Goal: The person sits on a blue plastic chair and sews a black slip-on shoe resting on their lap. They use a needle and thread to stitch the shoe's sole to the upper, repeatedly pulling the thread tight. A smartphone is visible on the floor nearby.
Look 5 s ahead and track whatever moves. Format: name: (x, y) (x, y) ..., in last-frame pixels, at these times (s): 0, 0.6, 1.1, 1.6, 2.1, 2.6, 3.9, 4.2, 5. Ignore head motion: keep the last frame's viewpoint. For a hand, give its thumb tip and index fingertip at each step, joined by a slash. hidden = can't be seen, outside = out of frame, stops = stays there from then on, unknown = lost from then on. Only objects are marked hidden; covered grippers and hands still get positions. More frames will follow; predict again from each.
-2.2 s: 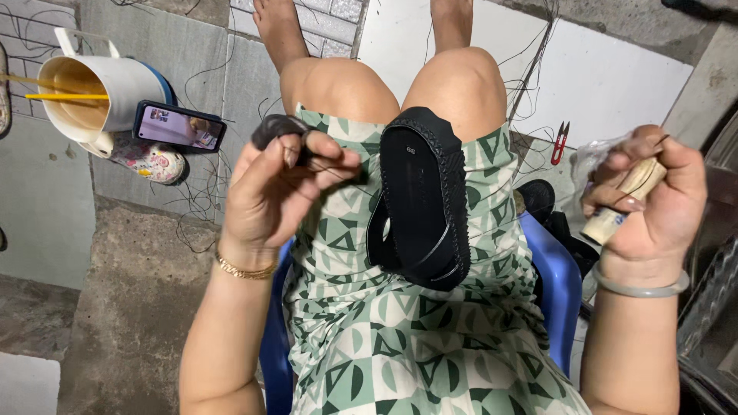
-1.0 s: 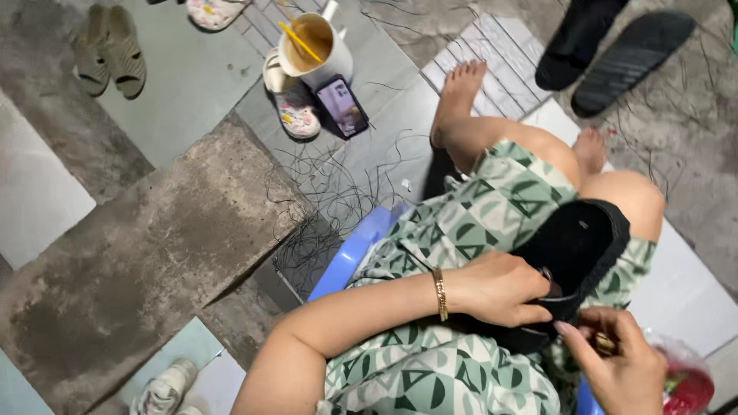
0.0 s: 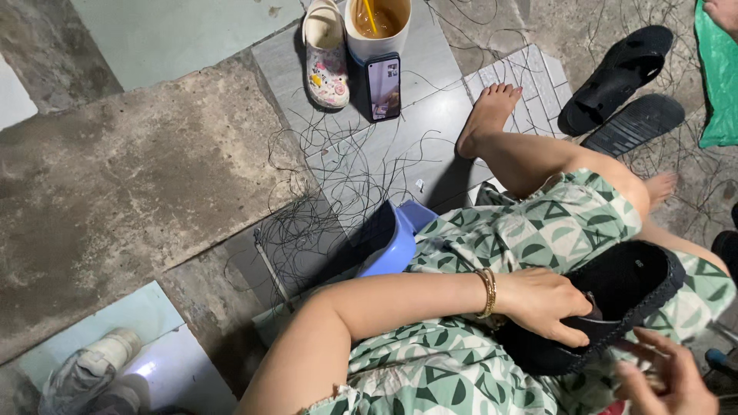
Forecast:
black slip-on sandal: (594, 305) (615, 302) (630, 313) (622, 294) (627, 294) (593, 300) (625, 295) (626, 293) (635, 293)
wooden-handled stitching awl: hidden hidden hidden (682, 389) (674, 378) (664, 363) hidden hidden (728, 391)
black sewing thread: hidden hidden hidden (626, 332) (626, 332) hidden hidden (630, 347) (648, 346)
left hand: (583, 343)/(557, 318) (599, 335)/(583, 329) (621, 353)/(597, 344) (621, 331)/(594, 325) (625, 332)/(595, 328) (614, 395)/(586, 370) (613, 313)/(620, 301) (631, 312)/(618, 305) (615, 285)/(601, 274)

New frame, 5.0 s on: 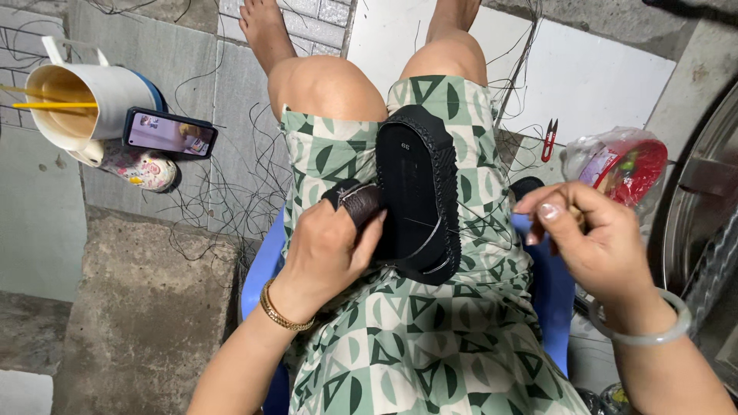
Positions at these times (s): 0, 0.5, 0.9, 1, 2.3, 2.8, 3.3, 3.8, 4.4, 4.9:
wooden-handled stitching awl: (573, 217) (633, 186) (669, 168) (517, 238) (517, 240) (477, 239) (488, 242) (481, 248) (471, 244) (492, 246)
black sewing thread: (479, 225) (464, 216) (363, 198) (462, 211) (464, 206) (425, 222) (431, 221) (424, 219) (427, 222) (466, 250)
left hand: (380, 216)/(359, 220) (427, 222)/(406, 232) (313, 195)/(305, 201) (309, 182)/(326, 202) (424, 253)/(406, 264) (388, 228)/(370, 209) (367, 244)/(335, 244) (384, 241)/(375, 241) (410, 231)/(409, 200) (416, 219)/(416, 202)
right hand: (543, 207)/(528, 214) (477, 232)/(477, 231) (626, 160)/(632, 143) (484, 237)/(470, 222) (496, 257)/(469, 222) (460, 255)/(475, 224) (481, 244)/(482, 201) (471, 246)/(465, 208) (461, 248)/(460, 211) (531, 300)/(500, 306)

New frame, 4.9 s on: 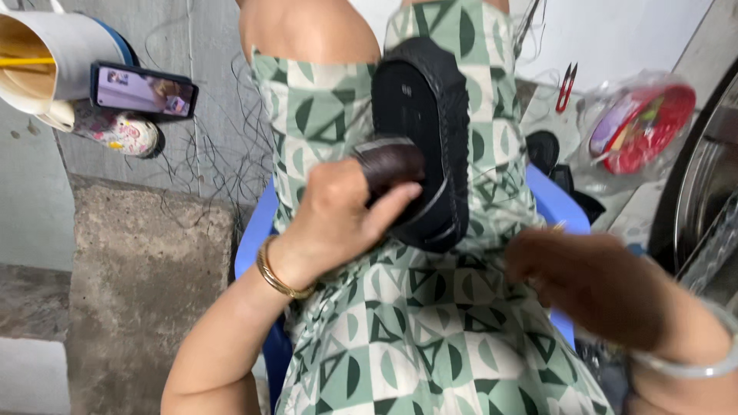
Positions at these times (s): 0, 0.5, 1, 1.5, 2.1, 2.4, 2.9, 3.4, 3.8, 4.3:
wooden-handled stitching awl: (503, 216) (527, 218) (519, 203) (511, 187) (495, 195) (598, 137) (537, 194) (510, 186) (509, 198) (509, 192)
black sewing thread: (473, 219) (465, 193) (415, 173) (447, 192) (451, 174) (397, 179) (488, 168) (462, 179) (442, 188) (447, 186)
left hand: (417, 188)/(417, 168) (414, 197)/(416, 184) (217, 110)/(165, 74) (404, 161)/(375, 167) (377, 144)/(368, 155) (227, 132)/(202, 91) (440, 219)/(433, 190) (470, 253)/(448, 199) (441, 229)/(413, 242) (423, 196)/(436, 184)
right hand: (544, 272)/(510, 280) (531, 198)/(499, 189) (731, 99)/(720, 84) (486, 182)/(489, 197) (481, 159)/(495, 179) (584, 144)/(594, 104) (518, 211)/(484, 183) (512, 205)/(466, 179) (496, 227)/(477, 193) (496, 215)/(497, 167)

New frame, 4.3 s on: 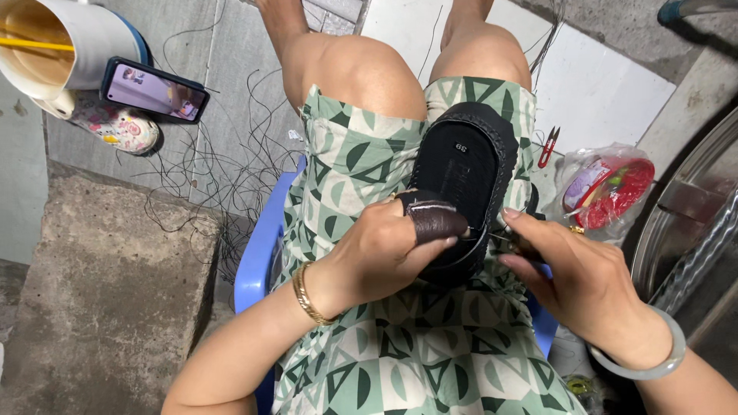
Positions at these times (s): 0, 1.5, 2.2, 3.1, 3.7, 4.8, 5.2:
black slip-on sandal: (461, 194) (448, 191) (447, 194) (451, 192) (447, 192) (461, 205) (441, 202)
wooden-handled stitching awl: (521, 242) (551, 237) (565, 216) (555, 263) (653, 179) (563, 248) (514, 229)
black sewing thread: (470, 231) (490, 221) (462, 220) (494, 227) (489, 217) (502, 245) (471, 228)
left hand: (451, 238)/(464, 229) (451, 223)/(433, 218) (318, 164)/(300, 165) (436, 214)/(394, 223) (372, 185)/(339, 205) (406, 252)/(401, 257) (410, 153)/(393, 173)
right hand: (507, 261)/(513, 219) (538, 220)/(537, 221) (538, 200)/(530, 202) (508, 250)/(516, 248) (636, 172)/(648, 170) (532, 245)/(525, 268) (475, 206)/(482, 242)

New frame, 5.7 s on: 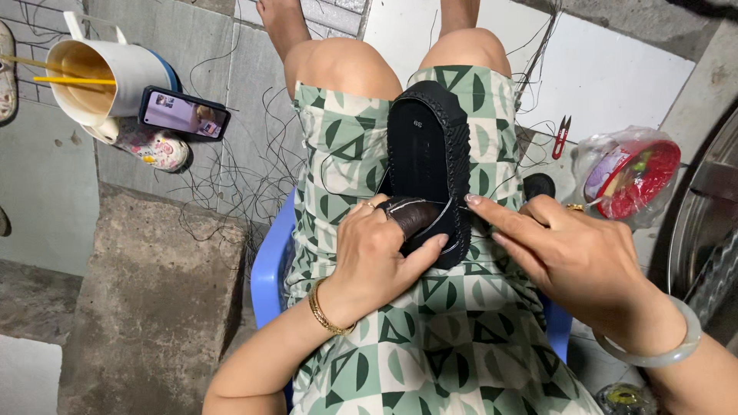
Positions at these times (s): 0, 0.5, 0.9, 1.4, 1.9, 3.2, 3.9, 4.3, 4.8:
wooden-handled stitching awl: (519, 221) (518, 221) (483, 220) (485, 221) (594, 240) (650, 167) (491, 213) (494, 219) (602, 166)
black sewing thread: (490, 188) (490, 188) (431, 202) (443, 199) (491, 198) (425, 189) (460, 189) (461, 193) (424, 196)
left hand: (444, 234)/(424, 219) (444, 230)/(427, 219) (408, 203)/(393, 202) (422, 202)/(425, 186) (444, 204)/(448, 180) (332, 157)/(335, 130) (419, 165)/(406, 176) (399, 182)/(404, 198) (312, 167)/(288, 155)
right hand: (502, 234)/(477, 201) (498, 222)/(475, 196) (464, 229)/(486, 215) (469, 227)/(477, 185) (572, 257)/(529, 211) (559, 172)/(546, 145) (488, 172)/(485, 199) (493, 175)/(484, 199) (568, 181)/(572, 145)

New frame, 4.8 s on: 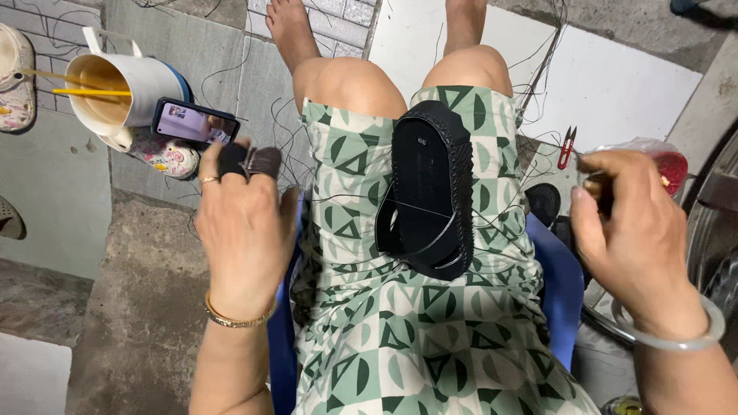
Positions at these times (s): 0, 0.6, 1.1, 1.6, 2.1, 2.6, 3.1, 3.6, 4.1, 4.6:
wooden-handled stitching awl: (600, 184) (531, 227) (505, 215) (496, 226) (497, 228) (491, 229) (493, 228) (488, 230) (507, 216) (525, 203)
black sewing thread: (424, 210) (484, 197) (465, 206) (446, 215) (449, 215) (399, 207) (444, 214) (446, 213) (487, 226) (468, 215)
left hand: (315, 182)/(292, 170) (448, 244)/(443, 216) (446, 264)/(429, 275) (411, 231)/(389, 230) (408, 215)/(395, 218) (322, 153)/(290, 147) (425, 249)/(420, 249) (431, 224)/(432, 187) (441, 212)/(442, 195) (425, 205)/(394, 214)
right hand: (566, 198)/(571, 163) (522, 238)/(481, 212) (526, 215)/(464, 194) (485, 228)/(478, 189) (489, 233)/(480, 192) (486, 233)/(476, 191) (487, 234)/(478, 194) (483, 232)/(467, 201) (533, 281)/(524, 274) (495, 208)/(496, 203)

